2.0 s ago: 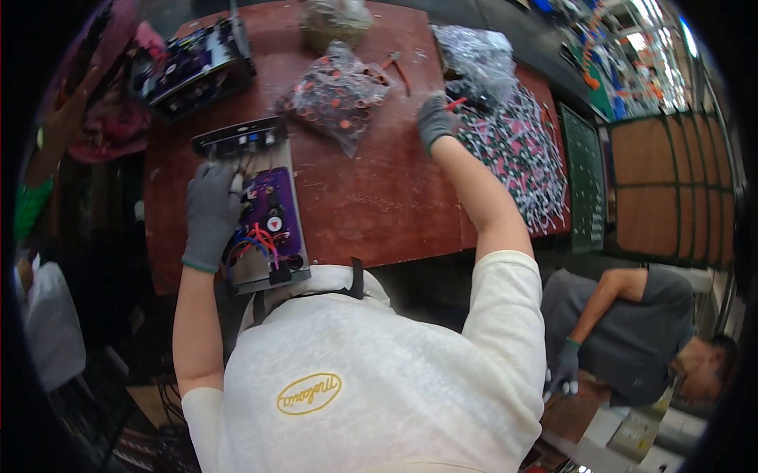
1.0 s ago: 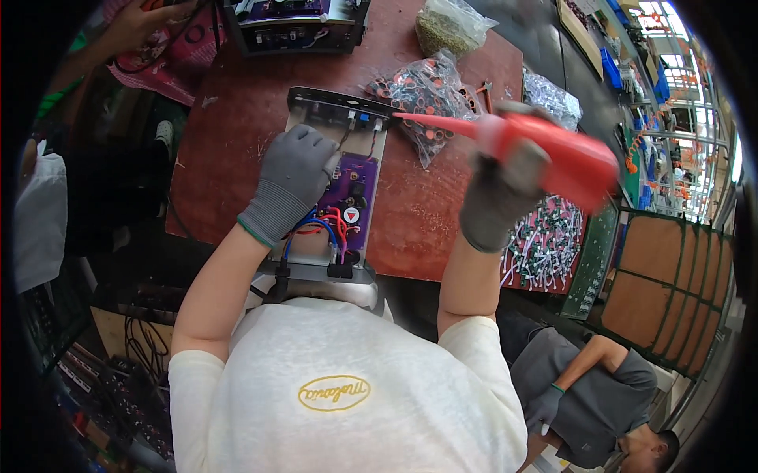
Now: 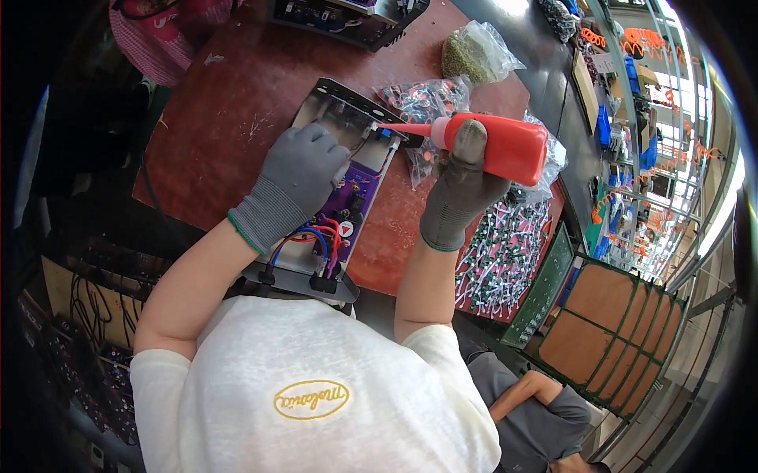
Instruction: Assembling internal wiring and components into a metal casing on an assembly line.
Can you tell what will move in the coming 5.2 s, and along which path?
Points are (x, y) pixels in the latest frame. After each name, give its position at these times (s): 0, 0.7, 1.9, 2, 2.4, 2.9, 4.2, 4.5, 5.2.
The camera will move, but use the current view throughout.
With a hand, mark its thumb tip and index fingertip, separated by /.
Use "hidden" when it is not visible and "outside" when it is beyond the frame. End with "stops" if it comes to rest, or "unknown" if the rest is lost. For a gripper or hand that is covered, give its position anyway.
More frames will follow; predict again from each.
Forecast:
red glue squeeze bottle: (489, 144) (487, 133) (484, 130) (483, 129) (483, 127) (484, 127) (482, 139) (482, 167) (442, 171)
left hand: (341, 166)/(340, 155) (340, 166)/(340, 155) (336, 166)/(339, 154) (337, 165)/(339, 154) (338, 166)/(339, 155) (336, 166)/(339, 154) (340, 164)/(337, 154) (337, 155)/(332, 146) (334, 147)/(329, 138)
right hand: (478, 125)/(475, 119) (467, 111)/(481, 105) (459, 106)/(481, 98) (459, 104)/(481, 98) (455, 104)/(473, 99) (455, 103)/(471, 100) (458, 110)/(466, 110) (470, 140)/(477, 139) (405, 140)/(426, 142)

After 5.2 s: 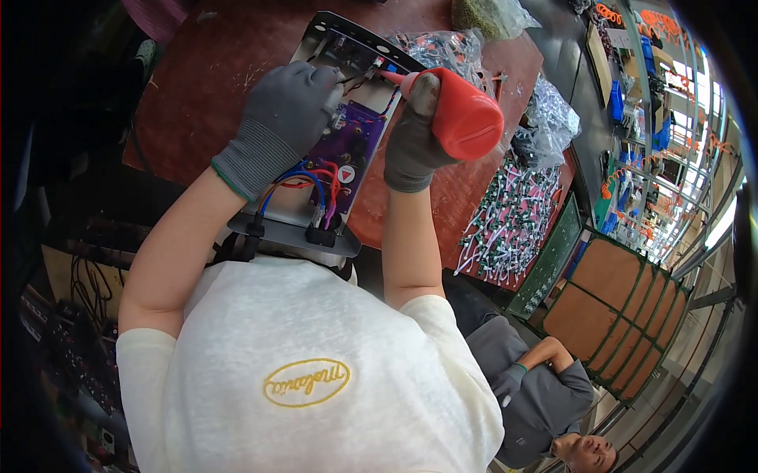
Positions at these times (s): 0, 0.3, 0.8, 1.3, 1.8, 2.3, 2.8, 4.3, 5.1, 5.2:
red glue squeeze bottle: (455, 110) (450, 110) (447, 111) (450, 111) (496, 153) (496, 127) (460, 56) (467, 38) (492, 109) (502, 129)
open metal casing with purple circuit board: (334, 142) (335, 142) (336, 144) (336, 142) (320, 144) (269, 132) (255, 133) (255, 135) (270, 136) (271, 131)
left hand: (333, 87)/(328, 78) (334, 88)/(330, 78) (328, 91)/(329, 75) (336, 92)/(333, 76) (350, 7)/(353, 27) outside/(281, 10) (227, 3)/(251, 15) (226, 7)/(248, 19) outside/(263, 12) outside/(272, 10)
right hand: (413, 75)/(437, 79) (412, 72)/(425, 78) (416, 74)/(420, 82) (424, 79)/(434, 86) (518, 148)/(482, 136) (507, 120)/(464, 97) (423, 56)/(449, 52) (414, 35)/(439, 37) (508, 111)/(483, 101) (510, 123)/(489, 121)

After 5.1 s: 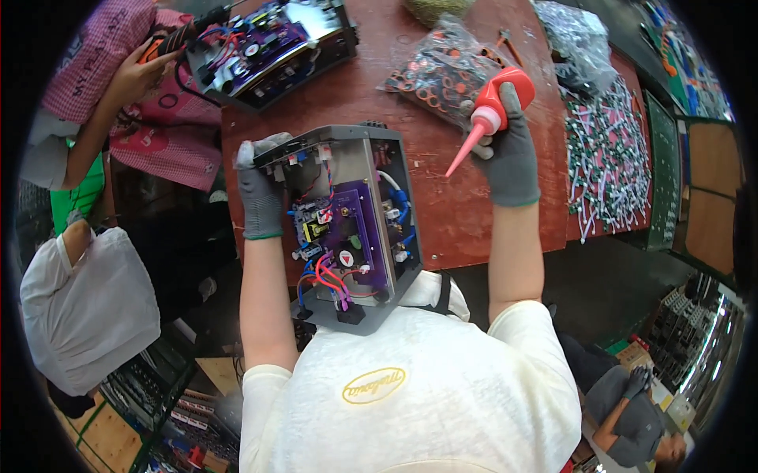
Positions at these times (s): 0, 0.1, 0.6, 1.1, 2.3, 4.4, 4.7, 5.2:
red glue squeeze bottle: (495, 104) (520, 108) (544, 114) (545, 117) (530, 132) stops
open metal casing with purple circuit board: (346, 225) (344, 222) (360, 212) (367, 216) (399, 243) (566, 253) (563, 243) (576, 261)
left hand: (243, 144)/(271, 142) (245, 141)/(276, 137) (274, 125)/(286, 112) (305, 278)/(308, 251) (407, 313)/(409, 301) (503, 171)/(498, 178) (503, 171)/(500, 175) (526, 192)/(521, 194)
right hand: (514, 87)/(488, 94) (527, 94)/(511, 103) (521, 111)/(521, 106) (511, 111)/(512, 105) (485, 260)/(487, 252) (589, 244)/(588, 234) (539, 257)/(535, 251) (541, 263)/(541, 252)

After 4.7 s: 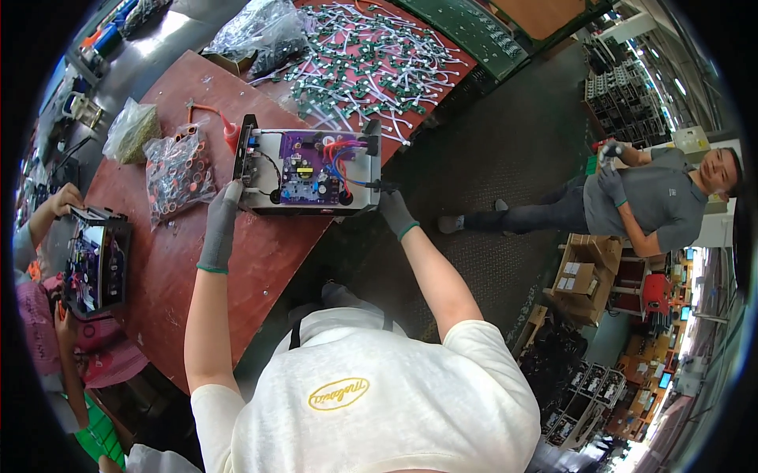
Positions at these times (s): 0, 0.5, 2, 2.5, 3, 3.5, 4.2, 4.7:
open metal casing with purple circuit board: (310, 168) (323, 166) (564, 216) stops
left hand: (232, 185)/(245, 186) (251, 179)/(263, 180) (296, 219)/(283, 196) (200, 343)/(193, 336) (243, 378)/(239, 380) (280, 381)/(279, 384) (282, 369)/(281, 370) (281, 370)/(281, 371)

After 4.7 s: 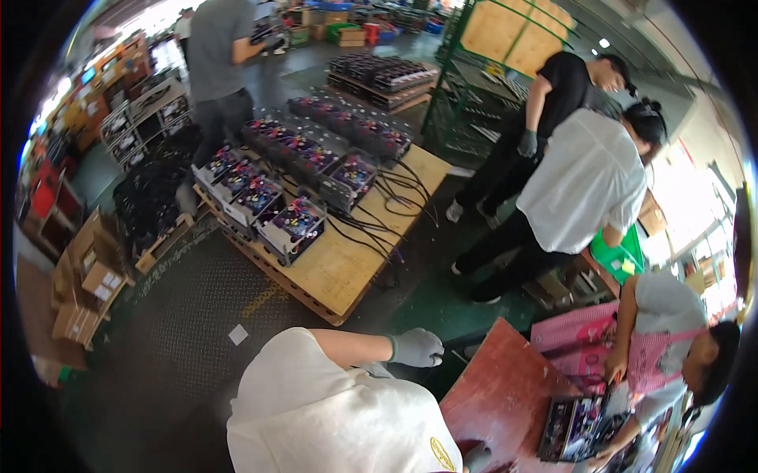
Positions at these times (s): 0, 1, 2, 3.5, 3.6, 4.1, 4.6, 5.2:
left hand: (438, 361)/(437, 355) (439, 365)/(437, 358) (443, 378)/(445, 371) (425, 382)/(430, 374) (425, 383)/(430, 375) (425, 387)/(430, 379) stops
right hand: (481, 442)/(480, 447) (492, 445)/(503, 447) outside (464, 457)/(465, 460) (465, 458)/(464, 460) (466, 459)/(464, 462) (502, 454)/(507, 455) (492, 434)/(501, 435)

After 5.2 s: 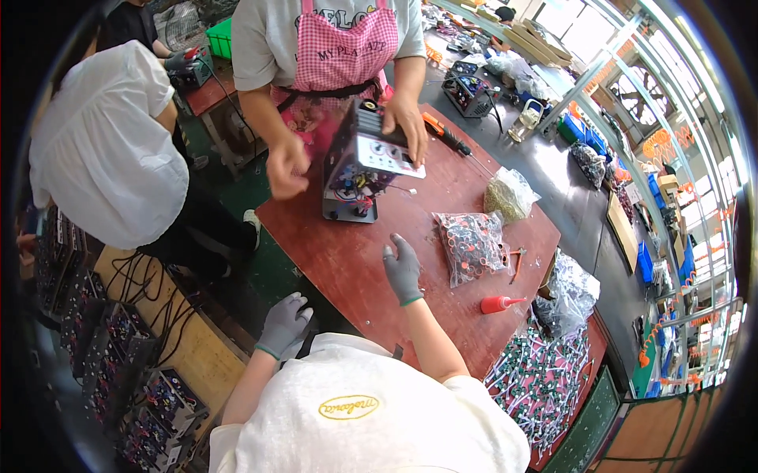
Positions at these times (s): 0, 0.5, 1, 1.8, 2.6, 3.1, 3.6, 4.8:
left hand: (308, 311)/(303, 300) (315, 311)/(310, 304) (318, 310)/(312, 300) (313, 312)/(309, 300) (329, 307)/(325, 300) stops
right hand: (387, 248)/(394, 235) (389, 263)/(389, 267) (381, 272)/(384, 281) (377, 274)/(381, 280) (372, 280)/(380, 282) (371, 287)/(385, 261) stops

